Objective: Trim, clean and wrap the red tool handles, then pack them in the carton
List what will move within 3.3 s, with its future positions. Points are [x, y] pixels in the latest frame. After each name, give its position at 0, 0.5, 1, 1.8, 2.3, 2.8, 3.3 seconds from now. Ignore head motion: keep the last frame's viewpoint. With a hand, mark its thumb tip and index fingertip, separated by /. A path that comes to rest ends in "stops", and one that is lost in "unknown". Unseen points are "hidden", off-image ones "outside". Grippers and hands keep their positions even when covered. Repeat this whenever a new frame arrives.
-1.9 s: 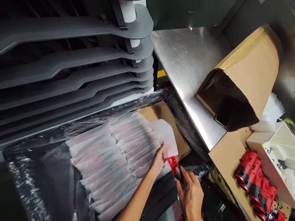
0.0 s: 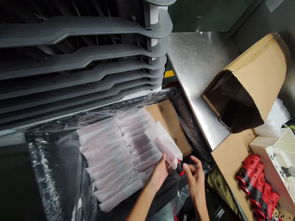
red and black tool handle: [171, 157] [170, 163] [173, 168] [177, 173] [174, 170] [173, 171] [173, 166]
white foam sleeve: [163, 143] [166, 152] [170, 154] [176, 159] [171, 167] stops
left hand: [168, 150]/[174, 149] [167, 146]/[173, 145] [172, 149]/[179, 150] [174, 154]/[181, 160] [172, 158]/[178, 160] [170, 157]/[178, 161] [168, 155]/[168, 156]
right hand: [185, 163]/[190, 157] [186, 165]/[183, 161] [181, 167]/[177, 169] [183, 168]/[182, 176] [183, 176]/[183, 168] [183, 174]/[177, 178] [184, 183]/[186, 177]

